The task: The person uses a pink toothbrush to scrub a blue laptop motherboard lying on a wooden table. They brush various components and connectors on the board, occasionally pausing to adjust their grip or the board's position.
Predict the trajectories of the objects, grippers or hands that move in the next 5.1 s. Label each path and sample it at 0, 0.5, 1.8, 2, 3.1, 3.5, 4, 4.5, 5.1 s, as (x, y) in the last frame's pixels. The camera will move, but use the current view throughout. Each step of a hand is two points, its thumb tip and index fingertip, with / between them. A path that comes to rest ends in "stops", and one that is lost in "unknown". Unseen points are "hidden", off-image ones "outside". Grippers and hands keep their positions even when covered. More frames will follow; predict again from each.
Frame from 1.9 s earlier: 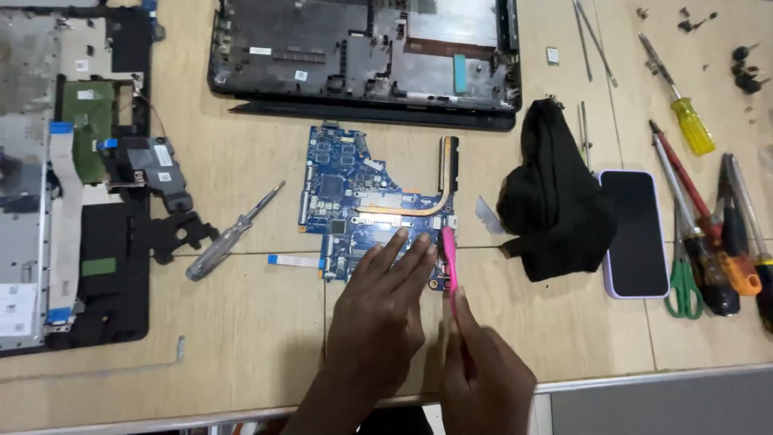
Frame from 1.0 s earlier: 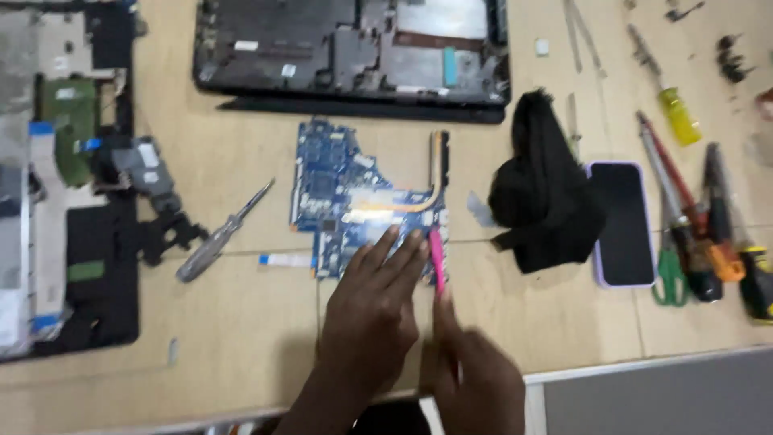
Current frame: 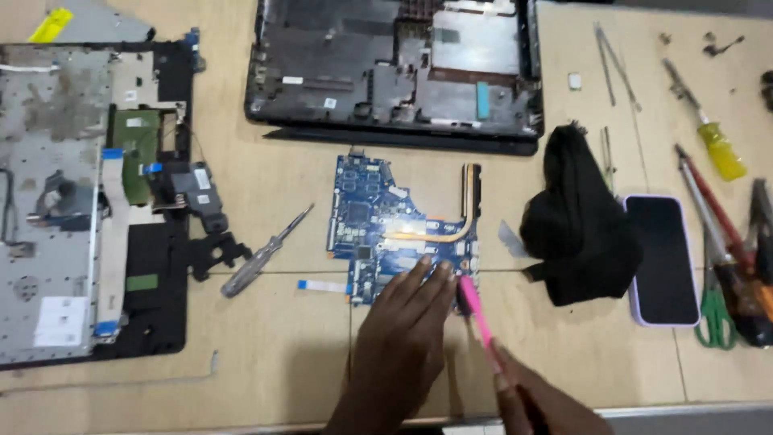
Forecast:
pink toothbrush: (482, 324) (478, 294) (466, 257) (439, 254) (433, 251) (428, 247) (435, 251) (435, 248) (427, 237)
left hand: (427, 327)/(456, 279) (461, 306)/(423, 247) (453, 314)/(411, 269) (445, 316)/(400, 272) (440, 307)/(398, 268) (440, 307)/(396, 269) (441, 311)/(395, 267) (445, 308)/(400, 266) (439, 307)/(399, 268)
right hand: (502, 371)/(495, 342) (477, 345)/(486, 304) (506, 272)/(503, 249) (467, 262)/(470, 245) (456, 251)/(467, 240) (450, 245)/(457, 243) (460, 283)/(450, 255) (462, 249)/(470, 240) (453, 232)/(455, 226)

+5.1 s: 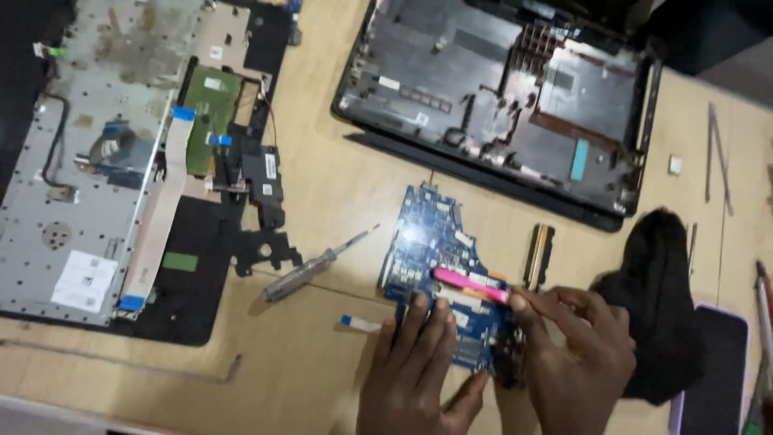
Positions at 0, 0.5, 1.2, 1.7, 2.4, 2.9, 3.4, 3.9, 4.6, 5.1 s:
pink toothbrush: (488, 291) (505, 295) (520, 300) (531, 309) (515, 307) (515, 308) (517, 309) (525, 321) (507, 317) (593, 327)
left hand: (489, 374)/(457, 321) (488, 376)/(456, 322) (485, 372)/(453, 320) (484, 374)/(453, 319) (482, 374)/(462, 313) (485, 374)/(460, 313) (485, 375)/(461, 317) (487, 377)/(464, 324) (488, 376)/(470, 328) (493, 384)/(475, 331)
right hand: (519, 295)/(523, 290) (536, 304)/(548, 302) (550, 311)/(562, 307) (561, 324)/(569, 316) (536, 319)/(552, 320) (539, 316)/(556, 329) (544, 310)/(555, 322) (537, 327)/(562, 325) (524, 327)/(536, 323) (596, 374)/(601, 342)

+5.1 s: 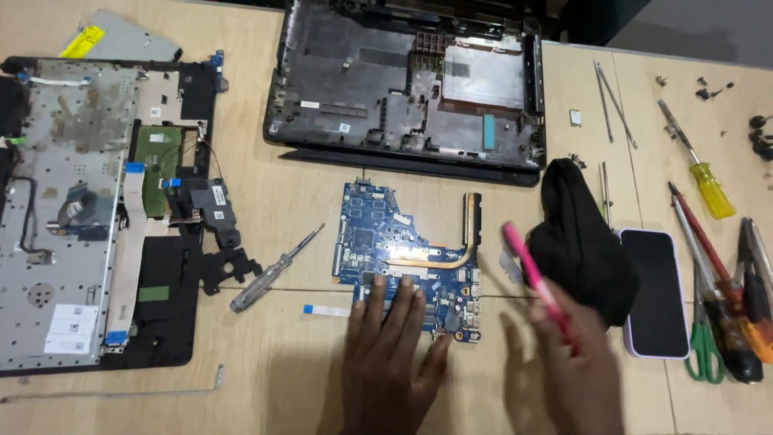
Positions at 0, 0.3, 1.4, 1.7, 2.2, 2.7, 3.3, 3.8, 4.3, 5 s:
pink toothbrush: (531, 272) (445, 303) (440, 305) (430, 308) (425, 315) (459, 306) (455, 292) (468, 292) stops
left hand: (450, 340)/(422, 297) (445, 340)/(416, 289) (444, 340)/(397, 283) (419, 318)/(398, 273) (419, 320)/(398, 271) (412, 290)/(429, 264) (411, 282)/(423, 266) (412, 280)/(423, 263) (420, 292)/(440, 267) (423, 294)/(440, 269)
right hand: (538, 311)/(544, 284) (481, 355)/(472, 322) (484, 368)/(461, 328) (449, 363)/(448, 332) (430, 376)/(433, 337) (475, 362)/(472, 330) (471, 360)/(466, 310) (483, 371)/(478, 314) (484, 365)/(482, 325) (484, 372)/(478, 318)

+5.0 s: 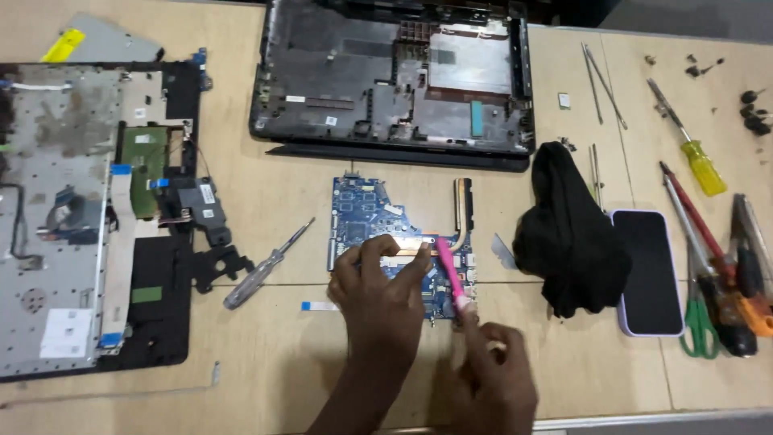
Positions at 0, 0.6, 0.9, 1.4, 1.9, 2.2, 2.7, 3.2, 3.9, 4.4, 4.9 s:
pink toothbrush: (457, 286) (466, 267) (461, 271) (473, 254) (471, 244) (490, 241) (481, 225) (472, 224) (473, 228) (487, 219) (483, 262)
right hand: (476, 359)/(467, 305) (495, 336)/(478, 290) (491, 350)/(470, 289) (522, 292)/(503, 261) (501, 257)/(504, 249) (514, 249)/(530, 239) (509, 216)/(509, 213) (504, 211)/(504, 212) (503, 217)/(507, 218) (522, 228)/(510, 210) (517, 261)/(507, 249)

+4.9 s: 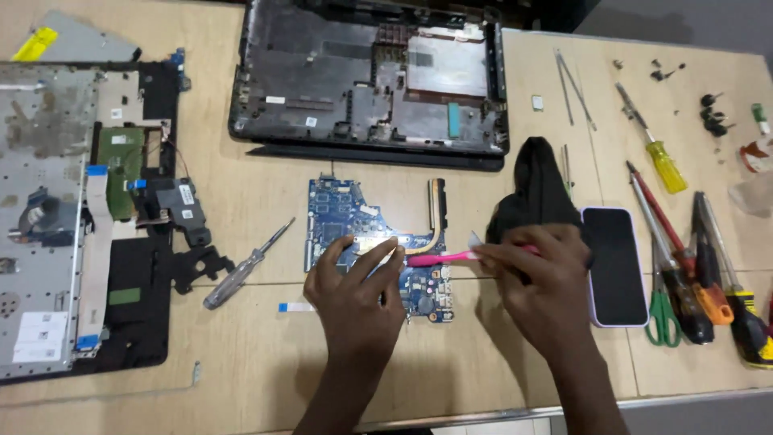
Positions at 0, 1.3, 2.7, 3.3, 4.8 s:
pink toothbrush: (457, 257) (468, 231) (465, 218) (467, 223) (451, 269)
left hand: (389, 275)/(402, 252) (432, 269)/(422, 253) (439, 276)/(424, 259) (440, 276)/(425, 258) (441, 286)/(435, 256)
right hand: (489, 256)/(478, 245) (482, 230)/(482, 215) (475, 205)/(473, 200) (476, 213)/(476, 207) (474, 315)/(475, 280)

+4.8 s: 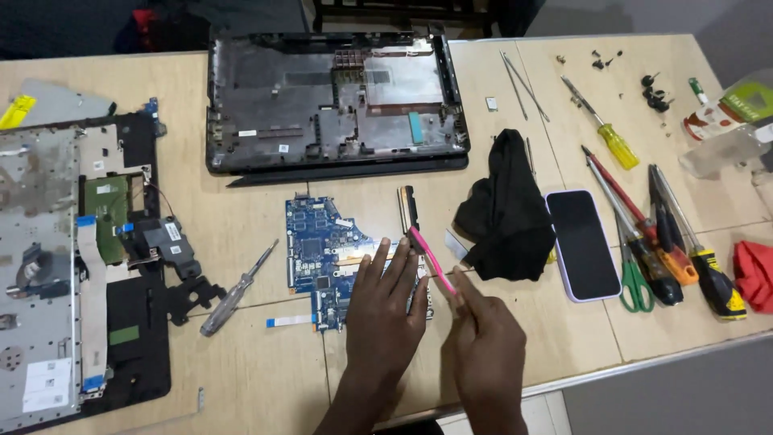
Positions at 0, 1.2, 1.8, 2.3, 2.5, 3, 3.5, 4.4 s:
pink toothbrush: (435, 265) (437, 262) (436, 272) (434, 270) (433, 270) (437, 270) (436, 268) (459, 276)
right hand: (461, 304)/(458, 272) (461, 311)/(450, 275) (456, 324)/(447, 286) (455, 322)/(445, 285) (456, 324)/(445, 285) (456, 320)/(449, 283) (465, 325)/(448, 285) (487, 328)/(474, 294)

